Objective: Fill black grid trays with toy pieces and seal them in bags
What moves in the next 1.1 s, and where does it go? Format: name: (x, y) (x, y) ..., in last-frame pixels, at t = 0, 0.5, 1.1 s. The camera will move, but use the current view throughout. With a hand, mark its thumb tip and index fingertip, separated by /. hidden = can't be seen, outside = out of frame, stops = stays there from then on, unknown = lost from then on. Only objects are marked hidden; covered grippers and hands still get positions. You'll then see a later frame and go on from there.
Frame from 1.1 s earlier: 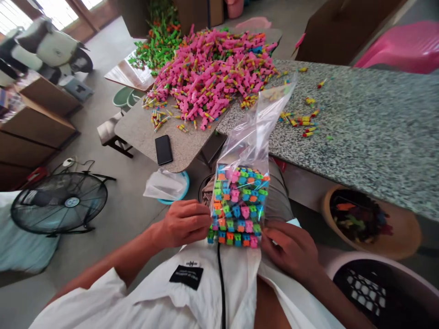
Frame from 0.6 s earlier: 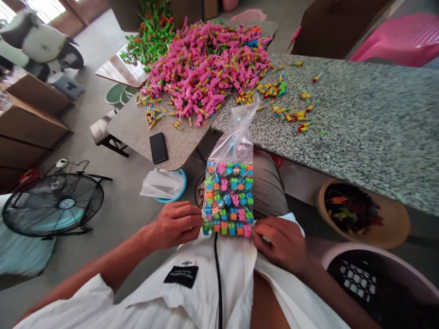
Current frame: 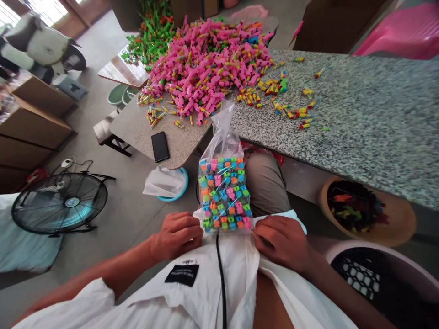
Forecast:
clear plastic bag with tray of colorful toys: (224, 190) (224, 184) (262, 194)
left hand: (202, 233)/(204, 235) (197, 214)/(198, 217) (229, 136)/(219, 138)
right hand: (254, 233)/(254, 234) (258, 213)/(258, 216) (375, 151)/(349, 158)

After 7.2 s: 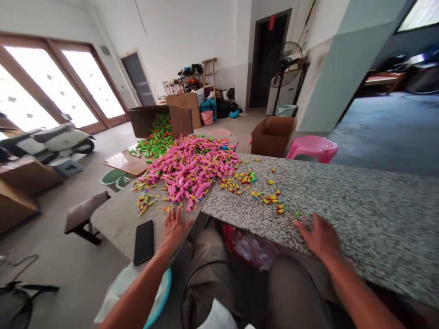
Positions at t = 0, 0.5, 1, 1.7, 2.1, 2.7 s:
bunch of small yellow toy pieces: (254, 188) (243, 183) (241, 183) (229, 182) (222, 186) (223, 186)
left hand: (190, 221)/(180, 209) (211, 214)/(208, 200) (248, 209)/(241, 187) (243, 195)/(241, 187) (231, 199)/(227, 189) (216, 203)/(216, 192)
right hand: (293, 216)/(306, 210) (250, 192)/(259, 185) (263, 169)/(270, 167) (234, 173)/(234, 173) (228, 178)/(228, 178) (249, 193)/(251, 193)

